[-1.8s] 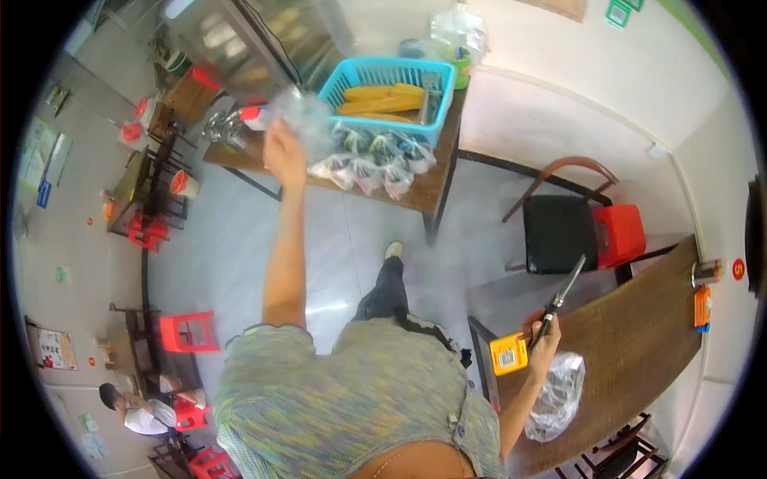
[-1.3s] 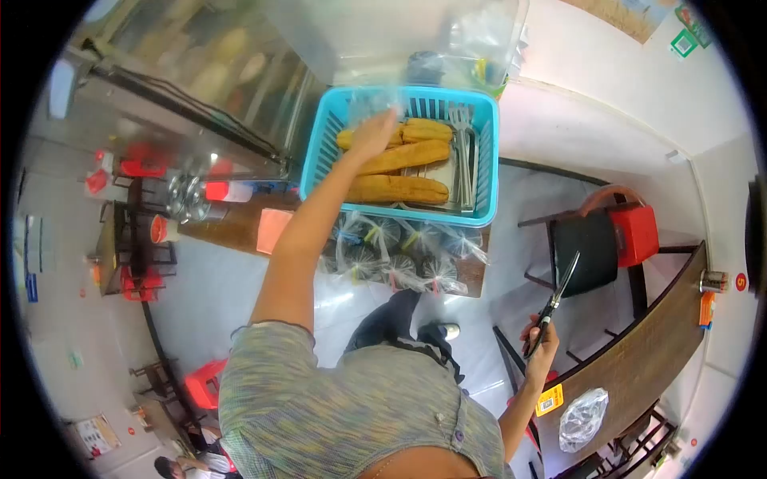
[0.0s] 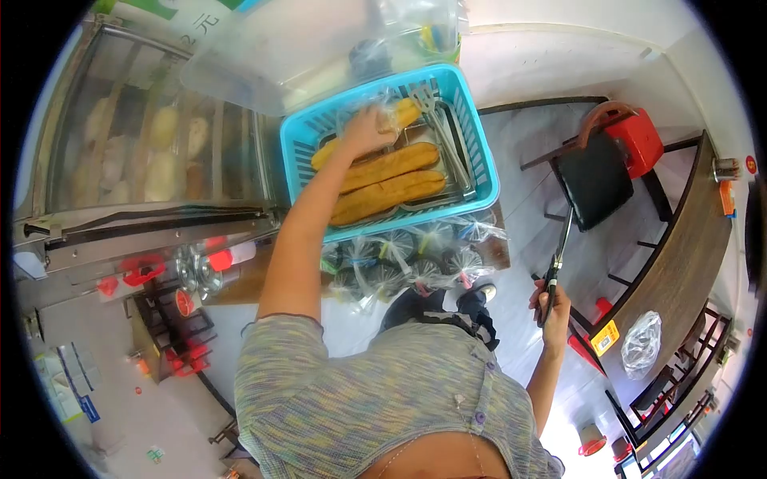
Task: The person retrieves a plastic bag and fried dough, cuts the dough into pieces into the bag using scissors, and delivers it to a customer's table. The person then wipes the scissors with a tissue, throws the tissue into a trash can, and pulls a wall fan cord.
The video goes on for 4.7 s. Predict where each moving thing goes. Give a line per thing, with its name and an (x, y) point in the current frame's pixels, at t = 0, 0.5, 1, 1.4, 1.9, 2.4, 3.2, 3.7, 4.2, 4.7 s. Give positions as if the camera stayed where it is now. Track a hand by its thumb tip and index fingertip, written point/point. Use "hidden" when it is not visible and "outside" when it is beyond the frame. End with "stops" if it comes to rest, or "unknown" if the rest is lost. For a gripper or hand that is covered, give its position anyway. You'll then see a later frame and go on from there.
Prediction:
black-handled scissors: (556, 266) (555, 267) (554, 266) (553, 267) (551, 266) (551, 268) (547, 284) (602, 394) (631, 385) (636, 376)
fried dough stick: (378, 128) (379, 133) (382, 133) (380, 135) (379, 135) (376, 137) (399, 102) (646, 349) (651, 359) (654, 345)
small crumpled clear plastic bag: (369, 115) (367, 118) (367, 118) (367, 120) (370, 118) (366, 116) (368, 81) (669, 330) (666, 346) (667, 335)
left hand: (394, 135)/(384, 104) (390, 139)/(381, 104) (391, 144)/(378, 111) (392, 146)/(380, 116) (393, 132)/(379, 118) (381, 130)/(375, 128) (387, 105)/(384, 89) (654, 342)/(650, 337) (656, 359)/(653, 353) (659, 348)/(656, 344)
right hand: (541, 290)/(538, 286) (541, 291)/(536, 287) (539, 289)/(536, 286) (541, 289)/(536, 286) (540, 289)/(534, 285) (540, 290)/(535, 285) (541, 315)/(529, 292) (597, 408)/(587, 388) (630, 395)/(617, 383) (636, 384)/(623, 378)

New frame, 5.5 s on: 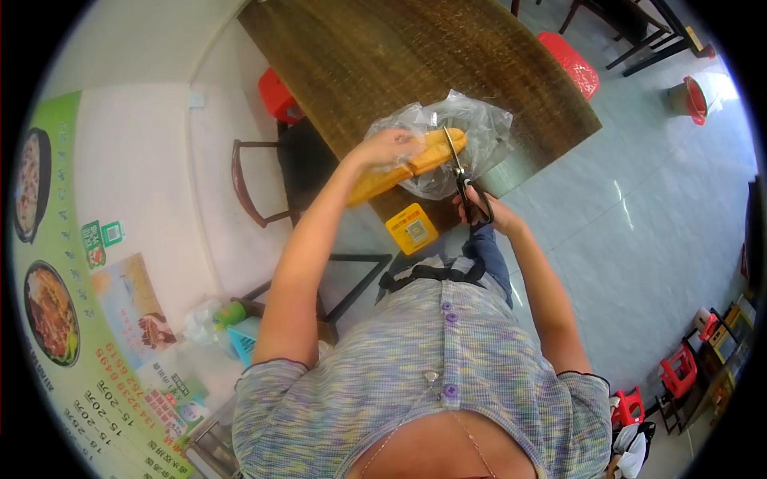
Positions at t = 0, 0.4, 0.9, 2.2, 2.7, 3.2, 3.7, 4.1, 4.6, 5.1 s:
fried dough stick: (405, 164) (404, 165) (408, 167) (409, 169) (410, 170) (397, 168) (388, 185) (380, 182) (405, 175) (410, 169)
small crumpled clear plastic bag: (398, 128) (399, 130) (402, 130) (402, 133) (406, 133) (398, 128) (400, 131) (368, 119) (400, 114) (409, 109)
left hand: (420, 148)/(421, 144) (419, 148)/(420, 146) (421, 150)/(420, 147) (422, 153)/(418, 152) (427, 159)/(419, 159) (419, 147)/(414, 147) (416, 145)/(412, 147) (385, 122)/(393, 128) (417, 118)/(428, 128) (418, 114)/(434, 118)
right hand: (468, 187)/(460, 206) (467, 194)/(464, 212) (469, 190)/(461, 208) (459, 206)/(456, 219) (463, 203)/(461, 219) (462, 196)/(465, 213) (460, 196)/(458, 212) (461, 213)/(469, 218) (464, 226)/(485, 215) (467, 217)/(478, 211)

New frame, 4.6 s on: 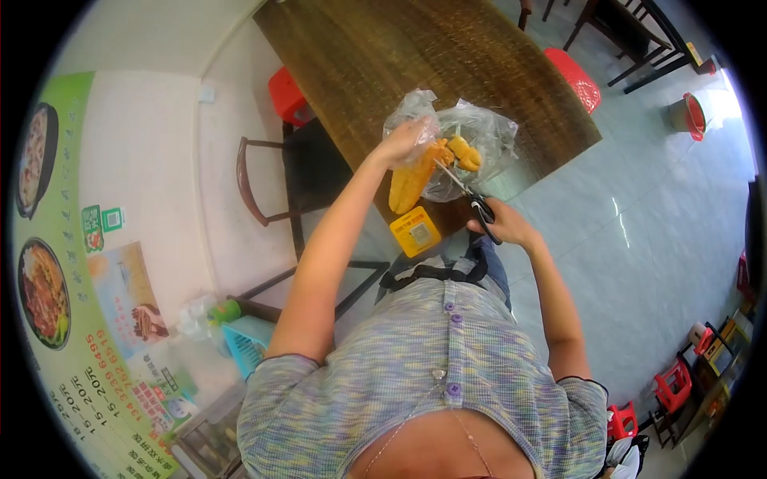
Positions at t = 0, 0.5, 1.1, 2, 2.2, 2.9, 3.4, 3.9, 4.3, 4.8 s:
black-handled scissors: (471, 195) (466, 196) (470, 192) (460, 189) (460, 194) (451, 188) (452, 183) (489, 206) (492, 194) (489, 201)
fried dough stick: (413, 176) (418, 171) (424, 159) (416, 152) (416, 160) (416, 178) (411, 174) (401, 187) (402, 184) (408, 181)
small crumpled clear plastic bag: (412, 117) (420, 114) (354, 158) (372, 158) (371, 168) (379, 181) (376, 178) (366, 194) (369, 193) (372, 187)
left hand: (428, 122)/(438, 132) (429, 118)/(443, 124) (373, 165)/(372, 158) (395, 172)/(385, 163) (397, 178)/(391, 172) (399, 185)/(397, 188) (396, 176)/(398, 181) (381, 190)/(386, 194) (385, 192)/(388, 193) (393, 187)/(394, 186)
right hand: (469, 225)/(488, 217) (472, 217)/(482, 214) (478, 208)/(477, 221) (462, 206)/(464, 216) (463, 209)/(466, 223) (455, 197)/(457, 215) (456, 188)/(467, 204) (499, 219)/(523, 219) (495, 206)/(515, 207) (492, 214)/(512, 214)

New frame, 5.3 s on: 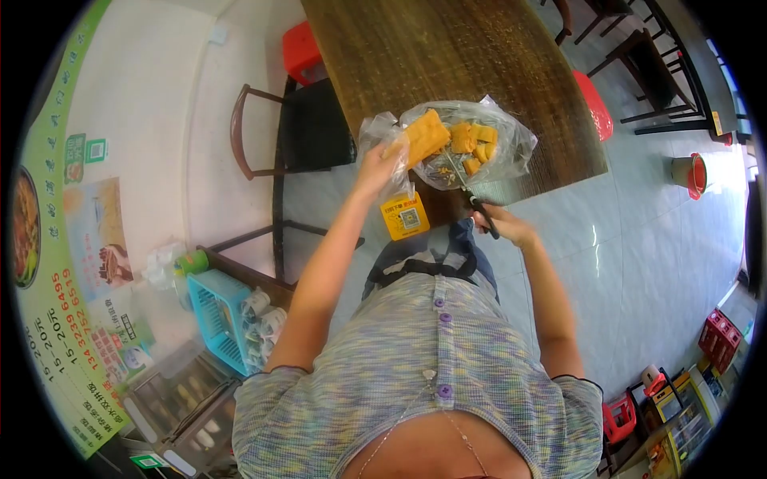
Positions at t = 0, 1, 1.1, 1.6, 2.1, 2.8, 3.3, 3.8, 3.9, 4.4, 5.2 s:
black-handled scissors: (469, 194) (464, 191) (464, 191) (462, 185) (463, 181) (463, 177) (465, 181) (469, 183) (473, 185) (468, 198) (462, 191)
fried dough stick: (422, 138) (427, 144) (428, 145) (431, 151) (435, 153) (434, 157) (433, 157) (417, 154) (417, 151) (435, 140) (440, 148)
small crumpled clear plastic bag: (382, 144) (393, 145) (393, 144) (394, 145) (397, 146) (398, 149) (398, 148) (386, 146) (386, 144) (402, 135) (401, 136)
left hand: (405, 149)/(404, 145) (414, 151)/(412, 151) (416, 153)/(413, 153) (419, 155)/(416, 156) (425, 159)/(419, 158) (425, 160)/(423, 157) (426, 158)/(424, 161) (408, 152)/(407, 152) (405, 150)/(403, 148) (413, 150)/(416, 141) (421, 156)/(420, 151)
right hand: (475, 212)/(478, 223) (466, 206)/(473, 222) (465, 205)/(471, 222) (463, 197)/(464, 213) (463, 190)/(464, 210) (464, 187)/(467, 205) (466, 190)/(470, 208) (474, 195)/(472, 213) (479, 198)/(474, 214) (470, 213)/(467, 216) (464, 203)/(463, 219)

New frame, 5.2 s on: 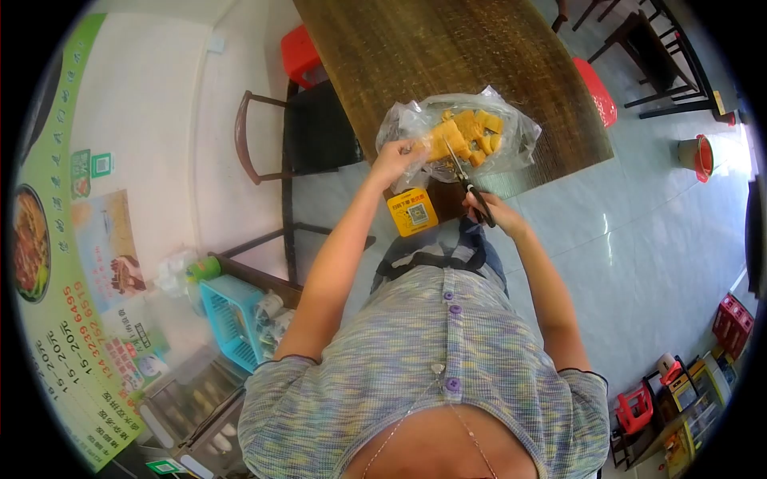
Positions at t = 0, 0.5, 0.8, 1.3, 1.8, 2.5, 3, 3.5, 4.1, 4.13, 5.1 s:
fried dough stick: (442, 141) (446, 142) (441, 147) (439, 144) (427, 143) (429, 131) (440, 137) (445, 141) (446, 143) (446, 143) (464, 137)
left hand: (424, 151)/(422, 146) (433, 155)/(431, 147) (431, 156)/(430, 151) (425, 145)/(427, 148) (411, 142)/(414, 145) (413, 140)/(418, 138) (421, 143)/(426, 144) (429, 147)/(430, 144) (430, 150)/(427, 145) (429, 149)/(427, 145) (425, 144)/(417, 141)
right hand: (469, 195)/(469, 211) (470, 188)/(469, 202) (470, 188)/(471, 203) (463, 179)/(469, 196) (464, 182)/(466, 200) (461, 207)/(467, 204) (457, 206)/(466, 215) (455, 198)/(462, 210) stops

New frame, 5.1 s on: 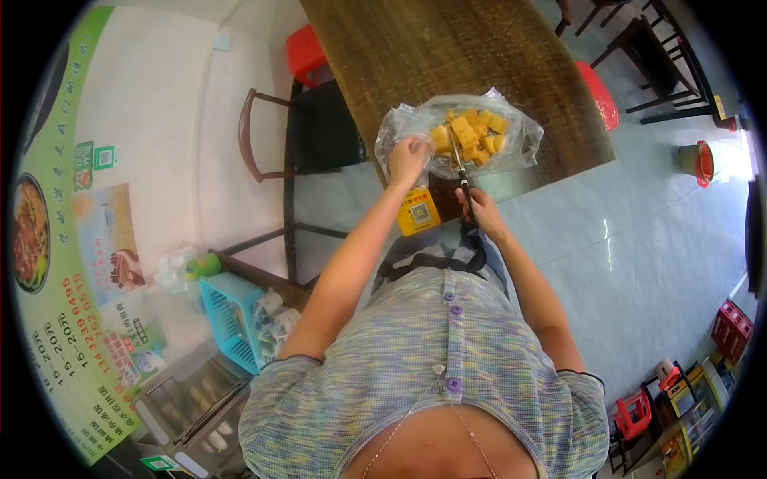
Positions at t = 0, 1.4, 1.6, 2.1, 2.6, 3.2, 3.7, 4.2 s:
black-handled scissors: (463, 177) (529, 122) (525, 123) (572, 47) (582, 104) (624, 232) (517, 441) (482, 431)
fried dough stick: (465, 138) (465, 138) (465, 138) (461, 119) (463, 132) (457, 177) (474, 319) (476, 384)
small crumpled clear plastic bag: (399, 134) (370, 145) (374, 146) (383, 133) (400, 171) (391, 198) (498, 401) (491, 324)
clear plastic bag with handles: (478, 135) (478, 135) (461, 129) (464, 102) (472, 133) (470, 188) (472, 424) (479, 388)
left hand: (426, 142)/(418, 140) (407, 129)/(397, 134) (405, 127)/(399, 129) (384, 97)/(390, 97) (390, 144)/(395, 142) (391, 158)/(403, 134) (482, 434)/(501, 430) (492, 360)/(500, 357)
right hand: (459, 192)/(464, 207) (511, 148)/(527, 146) (515, 151)/(526, 147) (551, 87)/(556, 77) (552, 141)/(563, 129) (567, 239)/(581, 239) (491, 430)/(496, 432) (484, 411)/(481, 415)

